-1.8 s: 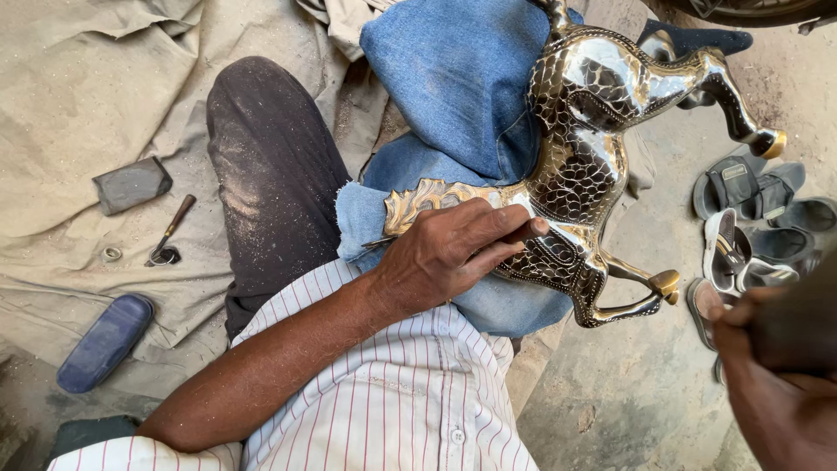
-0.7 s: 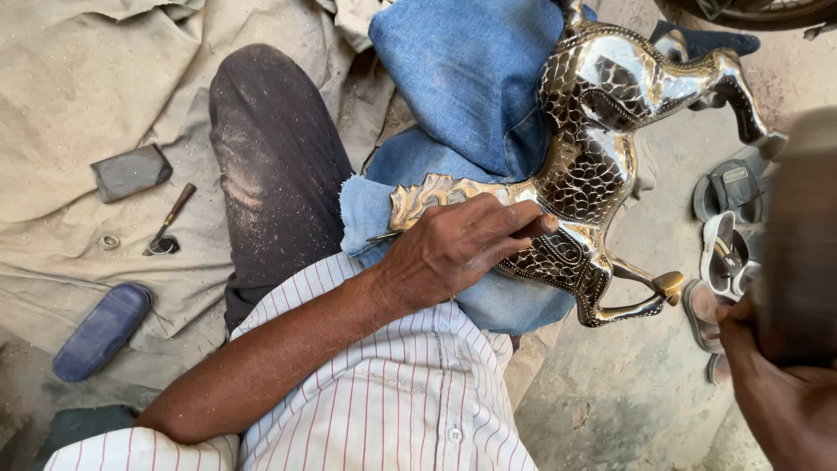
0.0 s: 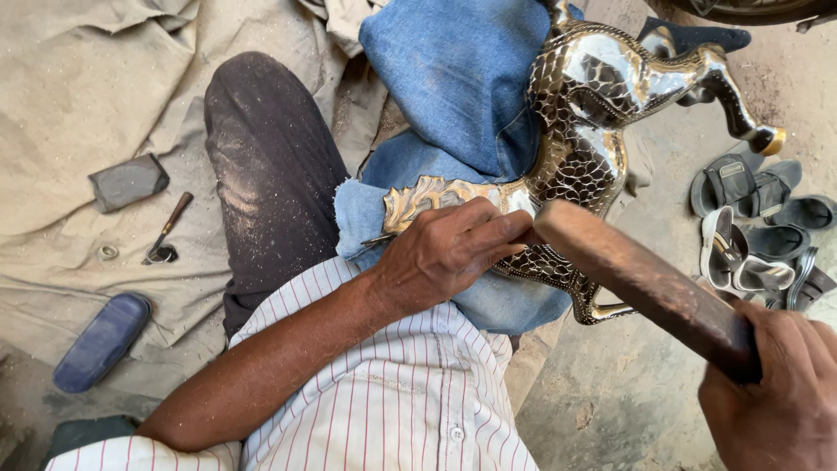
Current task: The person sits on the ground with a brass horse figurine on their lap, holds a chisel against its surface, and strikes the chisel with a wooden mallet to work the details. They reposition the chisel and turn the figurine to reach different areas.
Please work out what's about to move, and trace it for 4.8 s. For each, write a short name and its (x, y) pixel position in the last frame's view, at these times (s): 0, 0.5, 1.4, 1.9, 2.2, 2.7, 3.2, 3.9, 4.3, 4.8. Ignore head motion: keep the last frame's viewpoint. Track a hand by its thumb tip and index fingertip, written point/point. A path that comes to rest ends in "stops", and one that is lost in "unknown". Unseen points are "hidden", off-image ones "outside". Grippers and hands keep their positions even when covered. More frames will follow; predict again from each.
brass horse figurine: (578, 166) (578, 166) (578, 166) (566, 169) (558, 169) (552, 166) (551, 168) (549, 161) stops
small metal chisel: (528, 237) (529, 220) (512, 215) (493, 315) (482, 307) (432, 225) (524, 243) (568, 245) (573, 243) (566, 242)
wooden mallet stick: (650, 288) (798, 343) (711, 235) (670, 387) (673, 348) (613, 419) (561, 405) (693, 416) (696, 415) (680, 305)
left hand: (517, 254)/(531, 216) (524, 249)/(533, 199) (525, 240)/(527, 198) (480, 322)/(491, 297) (457, 309)/(478, 288) (444, 252)/(440, 217) (512, 274)/(537, 231) (545, 272)/(596, 230) (553, 273)/(595, 226) (548, 271)/(584, 218)
right hand: (723, 347)/(742, 318) (722, 334)/(741, 355) (702, 324)/(733, 291) (570, 341)/(607, 345) (597, 321)/(616, 328) (575, 368)/(603, 381) (532, 372)/(552, 383) (644, 410)/(688, 362) (641, 399)/(682, 393) (700, 361)/(721, 332)

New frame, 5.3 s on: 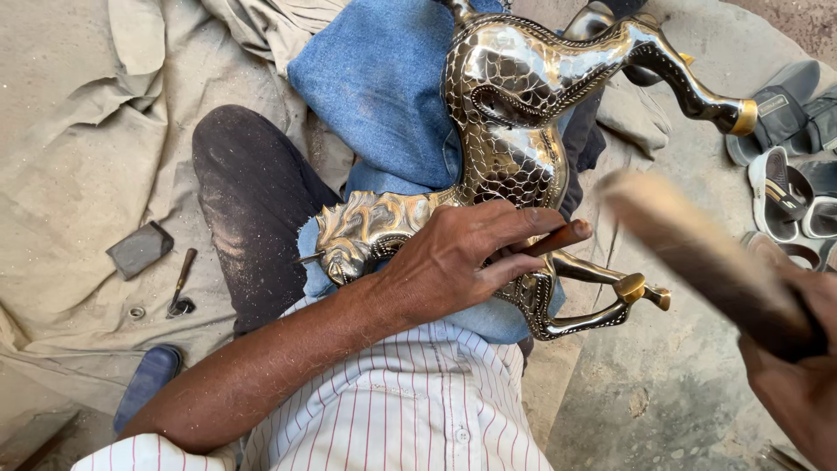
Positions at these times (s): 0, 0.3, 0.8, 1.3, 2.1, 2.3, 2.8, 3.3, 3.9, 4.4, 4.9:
small metal chisel: (552, 242) (558, 240) (567, 242) (572, 246) (569, 246) (570, 252) (570, 253) (573, 260) (590, 283) stops
wooden mallet stick: (717, 268) (818, 307) (829, 321) (734, 283) (733, 271) (733, 280) (769, 274) (835, 360) (822, 382) (803, 388) (713, 332)
left hand: (541, 270)/(563, 216) (541, 274)/(563, 213) (549, 279)/(576, 216) (560, 281)/(586, 221) (549, 279)/(577, 218) (555, 279)/(587, 227) (550, 282)/(591, 235) (547, 289)/(586, 236) (557, 305)/(609, 276) (549, 297)/(613, 275) (552, 283)/(624, 273)
right hand: (747, 316)/(767, 265) (758, 304)/(763, 281) (760, 311)/(772, 304) (760, 321)/(773, 317) (766, 326)/(780, 321) (766, 324)/(781, 316) (768, 336)/(784, 342) (766, 356)/(785, 353) (739, 368)/(755, 370) (719, 370)/(744, 373) (710, 367)/(731, 357)

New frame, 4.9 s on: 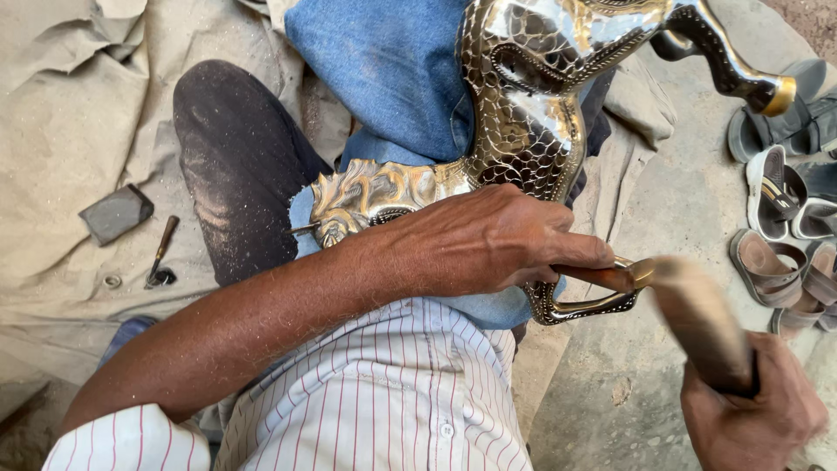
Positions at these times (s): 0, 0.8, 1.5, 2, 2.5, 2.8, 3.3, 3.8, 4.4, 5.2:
wooden mallet stick: (704, 324) (772, 370) (776, 375) (784, 370) (783, 377) (802, 387) (794, 379) (736, 351) (803, 406) (814, 383)
left hand: (551, 268)/(627, 260) (550, 260)/(620, 248) (551, 274)/(626, 244) (561, 274)/(616, 249) (558, 275)/(616, 254) (551, 269)/(619, 250) (557, 288)/(623, 260) (556, 280)/(621, 260) stops
right hand: (698, 359)/(720, 350) (691, 344)/(715, 343) (715, 350)/(732, 361) (732, 349)/(754, 350) (729, 352)/(762, 355) (713, 360)/(729, 369) (706, 357)/(734, 361) (706, 364)/(723, 362) (718, 372)/(749, 379) (717, 359)/(735, 365)

